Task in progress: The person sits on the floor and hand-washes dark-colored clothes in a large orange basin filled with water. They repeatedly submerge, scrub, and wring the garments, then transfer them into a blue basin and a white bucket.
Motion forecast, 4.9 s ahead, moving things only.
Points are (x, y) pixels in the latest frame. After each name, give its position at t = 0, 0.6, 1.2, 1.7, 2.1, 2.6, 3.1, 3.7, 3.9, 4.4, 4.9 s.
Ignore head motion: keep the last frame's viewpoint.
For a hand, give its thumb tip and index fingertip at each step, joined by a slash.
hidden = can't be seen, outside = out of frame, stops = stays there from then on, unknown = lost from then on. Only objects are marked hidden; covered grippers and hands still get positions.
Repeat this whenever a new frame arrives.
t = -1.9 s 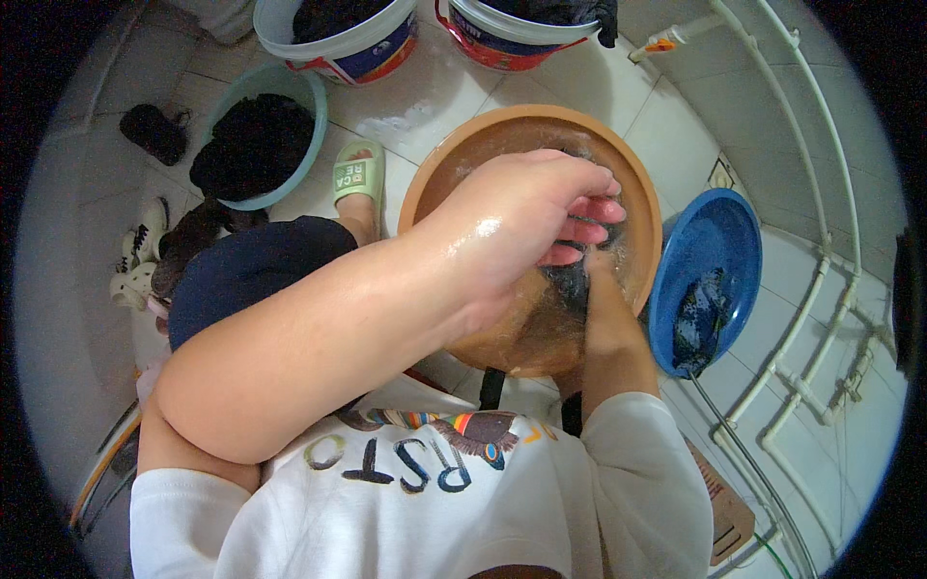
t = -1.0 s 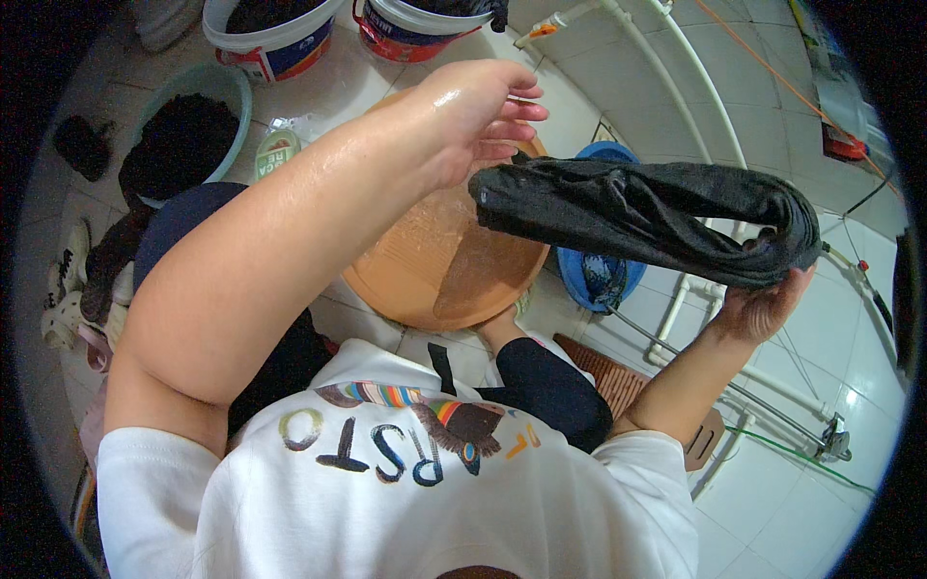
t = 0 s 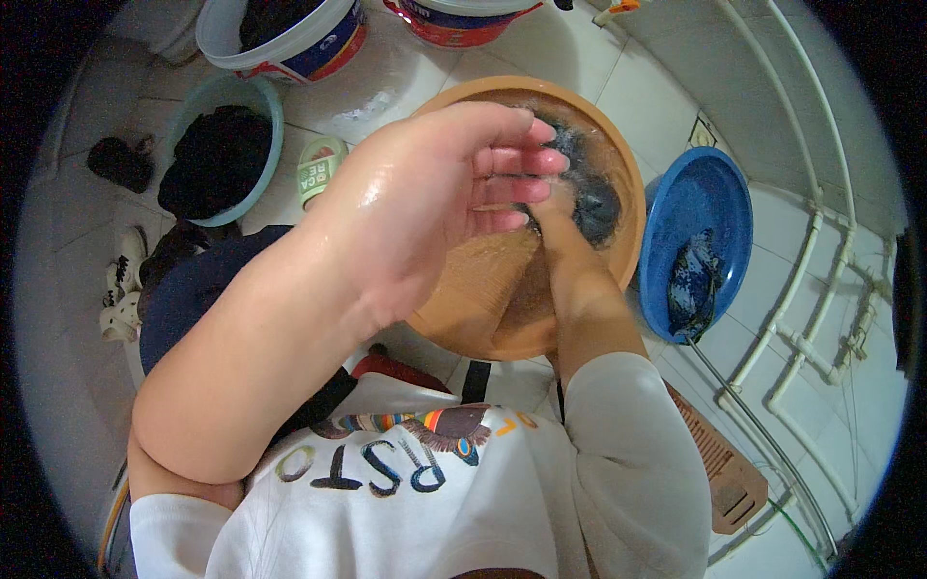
dark gray garment: (587, 195) (584, 214) (632, 221) (661, 235) (564, 214) (560, 216) (664, 248) (753, 296) (645, 223) (639, 310) (591, 230)
left hand: (513, 114)/(546, 138) (535, 126)/(563, 153) (552, 87)/(581, 123) (548, 87)/(574, 120) (540, 106)/(566, 137) (562, 150)/(579, 173) (536, 215)/(543, 134) (595, 184)/(597, 162) (627, 160)/(639, 147) (693, 333)/(728, 291) (572, 137)/(605, 147)
right hand: (510, 189)/(533, 182) (517, 207)/(534, 205) (718, 288)/(727, 245) (792, 278)/(794, 241) (579, 225)/(608, 217) (559, 251)/(568, 248) (752, 282)/(774, 247) (834, 482)/(866, 445) (706, 332)/(704, 301) (669, 307)/(651, 236) (714, 272)/(680, 239)

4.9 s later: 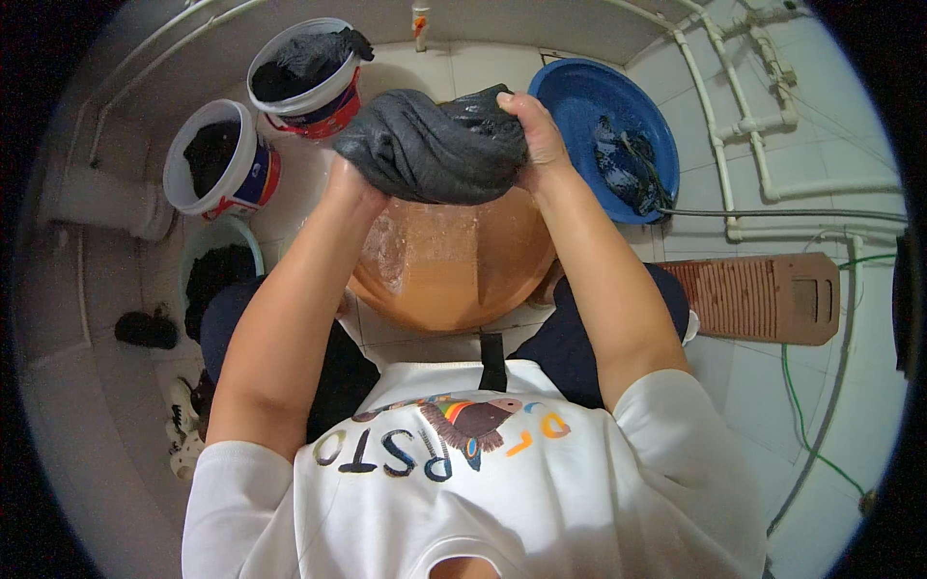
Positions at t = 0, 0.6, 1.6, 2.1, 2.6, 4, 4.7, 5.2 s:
dark gray garment: (432, 148) (411, 216) (570, 151) (570, 137) stops
dark gray ribbed garment: (322, 55) (322, 55) (322, 55) (322, 55) (322, 55) (366, 93) (413, 126) (403, 127)
left hand: (374, 111)/(401, 103) (403, 165)/(418, 163) (420, 139)/(423, 141) (436, 138)/(441, 144) (334, 102)/(346, 107) (339, 112)/(357, 113) (317, 118)/(338, 117) (303, 108)/(323, 104)
right hand: (504, 97)/(480, 105) (403, 253)/(421, 241) (616, 150)/(605, 146) (565, 161)/(558, 164) (346, 82)/(354, 79) (466, 218)/(459, 209) (420, 179)/(439, 150) (435, 175)/(439, 170)

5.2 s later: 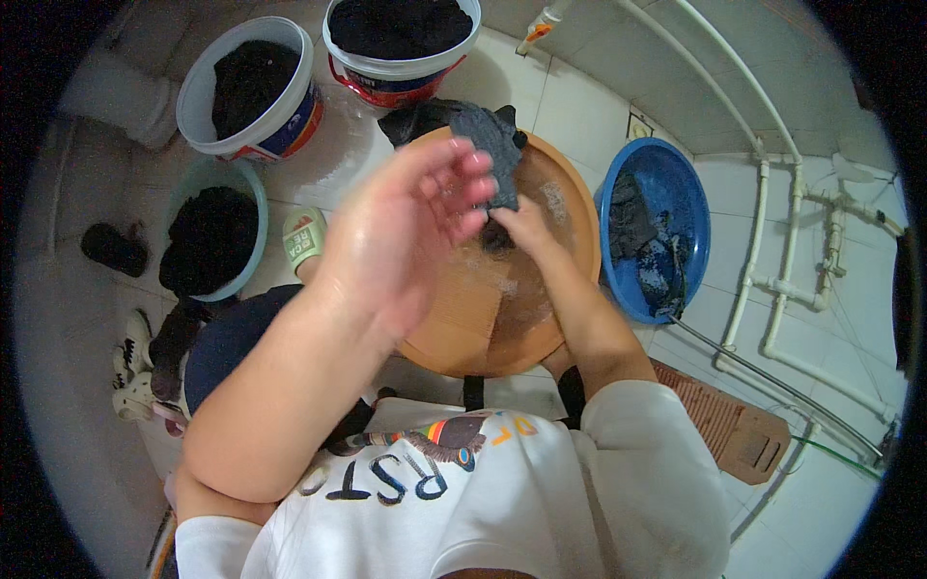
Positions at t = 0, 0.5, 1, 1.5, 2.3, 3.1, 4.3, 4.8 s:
dark gray ribbed garment: (485, 149) (599, 180) (546, 231) (517, 218) (539, 223) (575, 259) (519, 230) (517, 271)
left hand: (440, 146)/(466, 151) (382, 105)/(411, 105) (437, 122)/(464, 124) (453, 139)/(477, 147) (442, 141)/(469, 147) (439, 118)/(470, 127) (494, 155)/(521, 166) (510, 169)/(534, 182)
right hand: (493, 212)/(497, 204) (709, 240)/(713, 194) (570, 221)/(590, 191) (489, 255)/(498, 221) (474, 239)/(490, 229) (676, 277)/(687, 228) (512, 261)/(529, 234) (530, 260)/(543, 249)

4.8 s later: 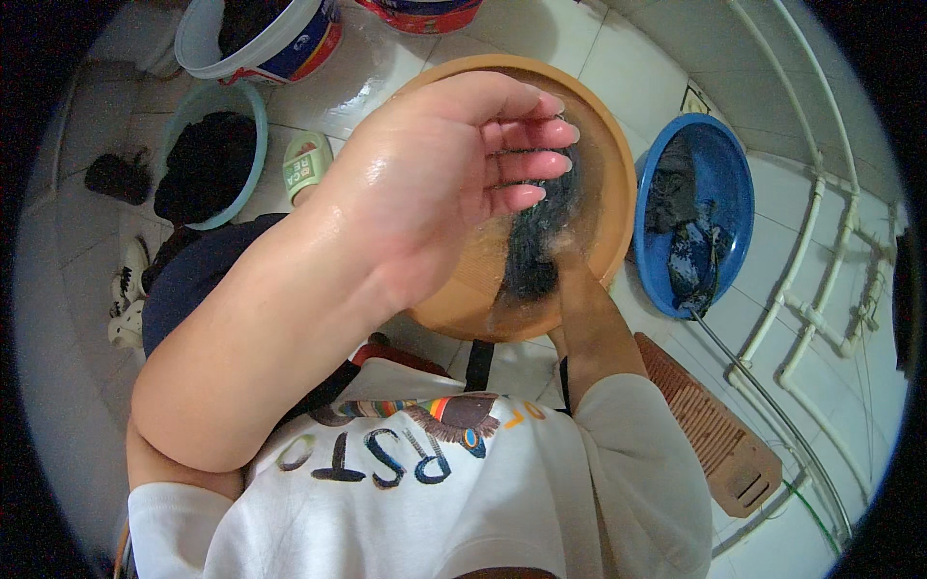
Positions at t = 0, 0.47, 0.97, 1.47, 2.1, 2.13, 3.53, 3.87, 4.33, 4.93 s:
dark gray ribbed garment: (540, 229) (618, 198) (712, 227) (548, 181) (566, 190) (566, 194) (611, 198) (554, 186) (564, 198) (743, 322)
left hand: (521, 84)/(558, 110) (552, 59)/(579, 84) (510, 61)/(541, 79) (501, 74)/(530, 94) (512, 101)/(546, 124) (511, 102)/(545, 125) (505, 73)/(546, 99) (503, 88)/(531, 106) (535, 115)/(559, 136) (530, 230)/(552, 123)
right hand: (556, 219)/(572, 210) (698, 213)/(705, 184) unknown

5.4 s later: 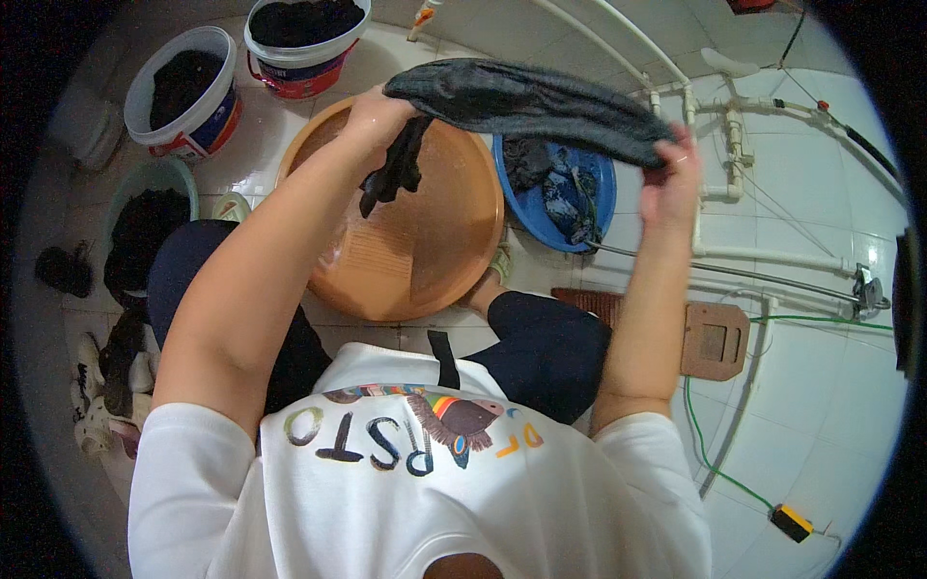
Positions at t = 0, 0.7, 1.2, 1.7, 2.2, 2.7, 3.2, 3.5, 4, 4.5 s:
dark gray ribbed garment: (514, 101) (463, 164) (439, 154) (419, 180) (420, 156) (408, 186) (408, 194) (439, 200) (540, 98) (436, 177)
left hand: (435, 107)/(427, 100) (452, 147)/(452, 126) (405, 111)/(425, 118) (399, 136)/(404, 142) (401, 136)/(395, 108) (411, 116)/(410, 113) (400, 113)/(403, 116) (425, 115)/(426, 120) (396, 69)/(403, 78) (383, 88)/(393, 96)
right hand: (656, 145)/(666, 124) (539, 154)/(487, 127) (481, 125)/(476, 115) (446, 144)/(442, 137) (467, 173)/(463, 171) (438, 239)/(452, 206) (435, 230)/(439, 231) (465, 195)/(463, 185) (672, 62)/(633, 39) (459, 175)/(476, 145)

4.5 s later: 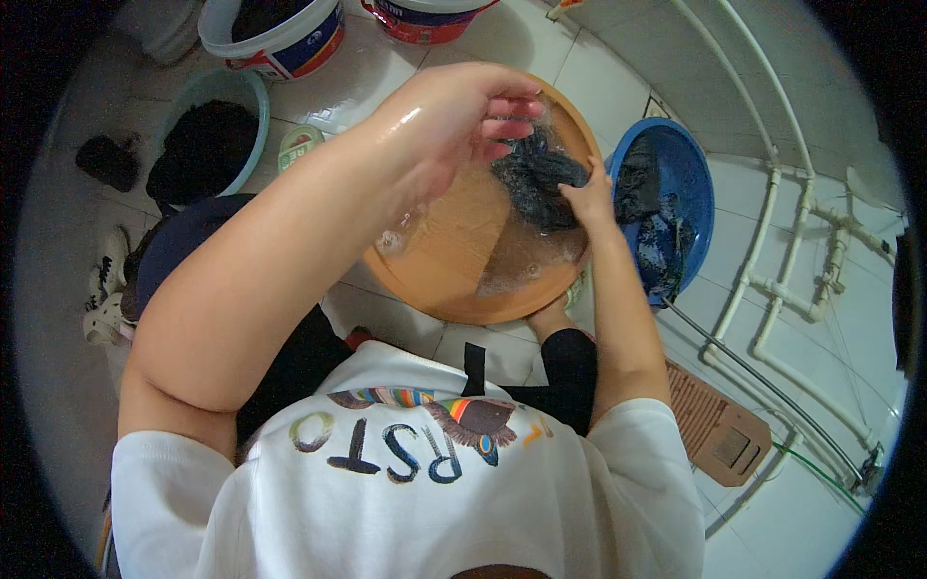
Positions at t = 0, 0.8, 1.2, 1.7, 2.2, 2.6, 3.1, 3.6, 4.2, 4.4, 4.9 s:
dark gray ribbed garment: (539, 179) (536, 188) (535, 198) (653, 214) (709, 188) (577, 159) (575, 190) (537, 183) (499, 210) (491, 233) (482, 241)
left hand: (529, 83)/(536, 95) (530, 102)/(539, 116) (541, 112)/(546, 123) (522, 190)/(528, 122) (562, 110)/(551, 103) (608, 125)/(615, 120) (569, 132)/(578, 129) (527, 96)/(537, 115) (520, 143)/(528, 154) (515, 178)/(524, 179) (497, 209)/(499, 192)
right hand: (564, 187)/(592, 161) (495, 249)/(502, 241) (513, 227)/(517, 229) (801, 216)/(778, 196) (881, 324)/(872, 268) (583, 196)/(545, 179) (614, 201)/(599, 164) (598, 193)/(611, 192) (498, 267)/(518, 270) (486, 290)/(507, 291) (468, 304)/(486, 303)

